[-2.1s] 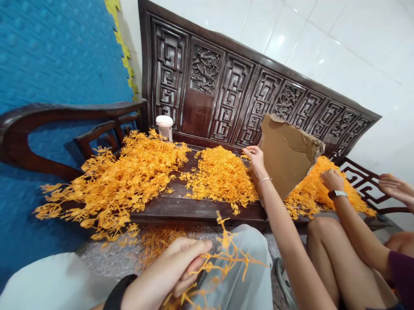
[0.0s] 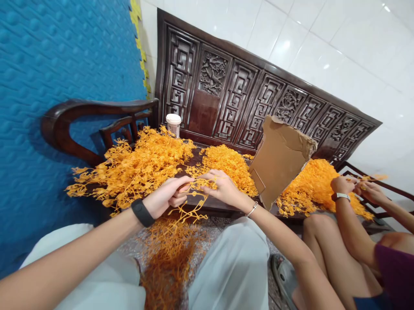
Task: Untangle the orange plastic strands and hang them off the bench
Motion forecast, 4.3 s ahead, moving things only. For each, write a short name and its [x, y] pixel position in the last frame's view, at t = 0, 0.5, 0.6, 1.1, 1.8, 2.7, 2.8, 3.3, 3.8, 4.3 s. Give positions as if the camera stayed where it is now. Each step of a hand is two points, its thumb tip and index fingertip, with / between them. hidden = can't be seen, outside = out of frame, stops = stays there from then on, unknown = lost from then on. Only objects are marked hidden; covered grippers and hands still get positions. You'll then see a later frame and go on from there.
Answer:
orange plastic strand, mostly bare: [191, 203] [191, 195] [191, 196] [191, 205] [182, 200] [180, 196] [180, 195] [186, 195] [184, 184] [175, 182]
left hand: [195, 178]/[179, 191] [191, 175]/[178, 188] [193, 175]/[180, 189] [185, 181]/[170, 198] [183, 176]/[168, 190] [181, 172]/[167, 184] [180, 171]/[166, 183] [186, 173]/[169, 185] [177, 166]/[161, 183] [164, 160]/[157, 181]
right hand: [203, 187]/[198, 180] [229, 161]/[228, 167] [231, 160]/[231, 166] [253, 146]/[252, 145] [238, 147]/[238, 147] [241, 147]/[240, 147] [240, 147]/[239, 146] [210, 168]/[206, 168] [204, 164]/[199, 163] [192, 172]/[189, 174]

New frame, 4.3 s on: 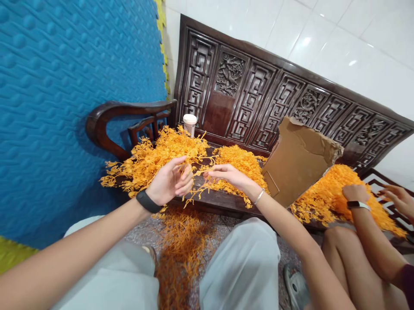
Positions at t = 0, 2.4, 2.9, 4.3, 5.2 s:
orange plastic strand with leafy sprigs: hidden hidden hidden [150, 136] [149, 120]
left hand: [187, 158]/[181, 178] [190, 202]/[186, 200] [170, 178]/[170, 172] [165, 158]/[165, 142] [173, 165]/[169, 151]
right hand: [211, 171]/[207, 173] [164, 169]/[163, 167] [162, 163]/[157, 160] [149, 124]/[156, 124] [148, 95]/[157, 96]

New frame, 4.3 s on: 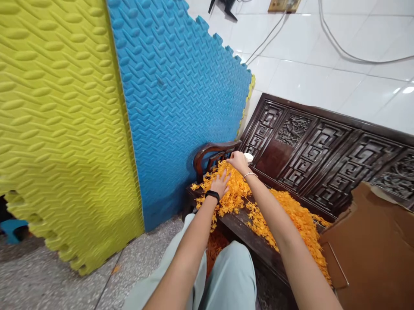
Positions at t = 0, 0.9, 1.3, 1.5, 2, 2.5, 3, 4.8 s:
orange plastic strand with leafy sprigs: [224, 169] [229, 160] [242, 139] [252, 125] [251, 133] [258, 169] [245, 179] [268, 240]
left hand: [228, 187]/[231, 175] [231, 194]/[231, 181] [228, 193]/[226, 178] [227, 192]/[225, 177] [226, 188]/[226, 180] [248, 193]/[244, 180] [249, 188]/[246, 187] [255, 223]/[260, 220]
right hand: [227, 161]/[230, 162] [234, 146]/[238, 146] [251, 122]/[252, 126] [256, 110]/[258, 114] [261, 119]/[261, 124] [269, 156]/[267, 161] [259, 182]/[258, 188] unknown

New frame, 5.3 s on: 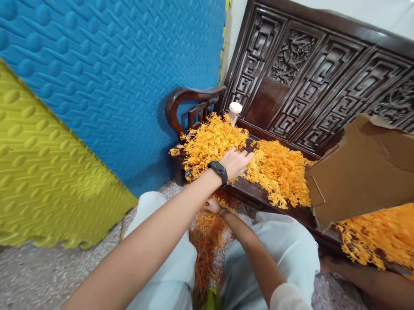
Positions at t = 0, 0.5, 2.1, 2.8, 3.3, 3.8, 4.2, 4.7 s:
orange plastic strand with leafy sprigs: [260, 172] [258, 172] [243, 155] [246, 155] [251, 162] stops
left hand: [247, 166]/[249, 160] [246, 166]/[248, 160] [246, 147]/[236, 149] [249, 152]/[239, 155] [254, 159]/[250, 158] [257, 162]/[246, 164] stops

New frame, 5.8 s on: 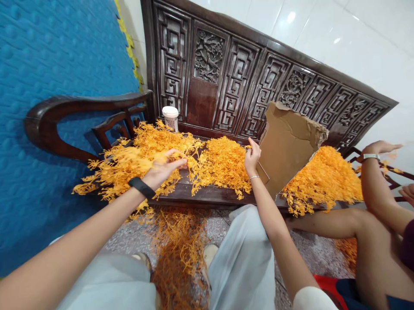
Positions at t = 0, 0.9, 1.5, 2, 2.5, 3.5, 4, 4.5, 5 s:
orange plastic strand with leafy sprigs: [181, 164] [197, 194] [206, 183] [210, 177] [207, 189] [213, 186] [210, 186] [225, 219] [205, 221]
left hand: [190, 161]/[186, 159] [200, 174]/[205, 178] [215, 165]/[209, 167] [215, 170]/[212, 177] [218, 180]/[215, 191] [222, 165]/[221, 174] [219, 164]/[218, 173] [231, 215]/[221, 238] [213, 211]/[203, 232]
right hand: [252, 150]/[249, 138] [210, 183]/[207, 174] [231, 171]/[230, 168] [238, 164]/[240, 160] [239, 163]/[241, 161] [238, 143]/[240, 140] [239, 141]/[240, 138] [261, 140]/[263, 136] [245, 142]/[245, 140]

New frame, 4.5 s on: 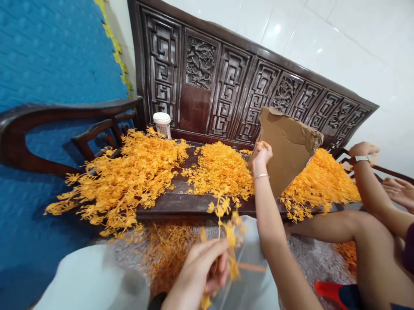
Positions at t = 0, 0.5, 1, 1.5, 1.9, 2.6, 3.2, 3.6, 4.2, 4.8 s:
orange plastic strand with leafy sprigs: [222, 237] [199, 240] [194, 233] [193, 229] [194, 230] [190, 236] [224, 298] [218, 252] [200, 215] [196, 238]
left hand: [229, 231]/[218, 260] [208, 227]/[198, 254] [202, 209]/[194, 229] [204, 203]/[187, 220] [201, 219]/[189, 236] [200, 220]/[190, 235] [225, 282]/outside [220, 251]/[208, 275] [202, 203]/[196, 224] [205, 212]/[198, 230]
right hand: [256, 145]/[258, 140] [240, 146]/[240, 145] [243, 147]/[240, 142] [220, 163]/[214, 156] [212, 190]/[203, 185] [218, 186]/[221, 188] [251, 156]/[249, 156] [213, 168]/[209, 165] [219, 163]/[209, 173] [224, 188]/[220, 185]

